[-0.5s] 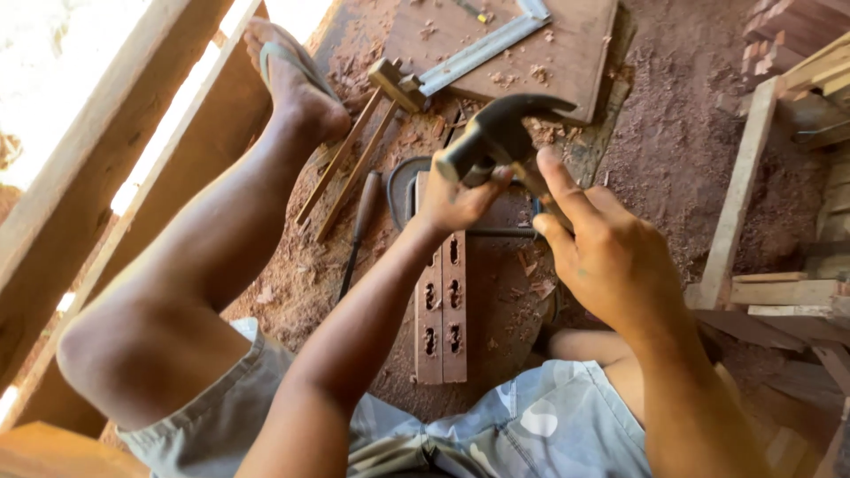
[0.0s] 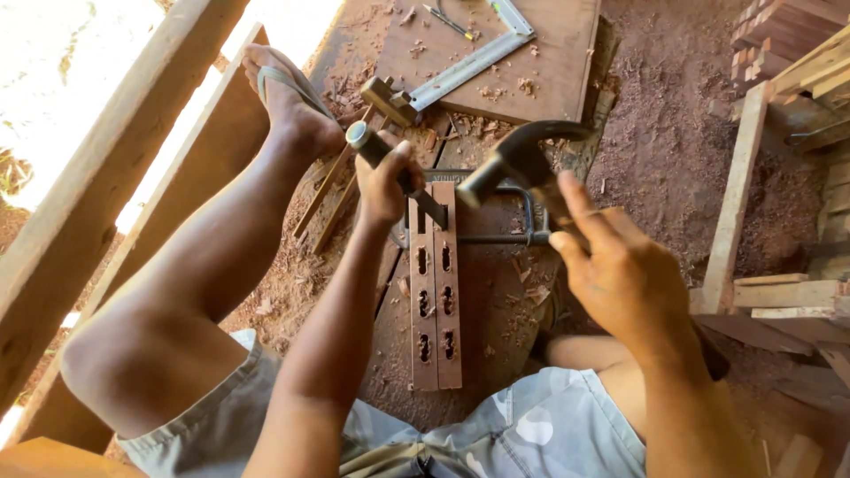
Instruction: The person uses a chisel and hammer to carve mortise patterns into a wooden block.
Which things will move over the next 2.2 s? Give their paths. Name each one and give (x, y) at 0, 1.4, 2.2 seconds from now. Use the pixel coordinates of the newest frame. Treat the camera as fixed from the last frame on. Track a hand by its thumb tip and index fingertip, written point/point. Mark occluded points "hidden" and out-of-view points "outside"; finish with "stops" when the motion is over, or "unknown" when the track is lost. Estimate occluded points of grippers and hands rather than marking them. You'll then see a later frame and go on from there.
claw hammer: (542, 179) (602, 160) (598, 144)
chisel with dark handle: (394, 167) (448, 152) (464, 182)
left hand: (415, 147)/(416, 154) (484, 152)/(466, 163) (500, 178)/(483, 176)
right hand: (563, 233)/(569, 172) (602, 226)/(639, 155) (573, 214)/(612, 145)

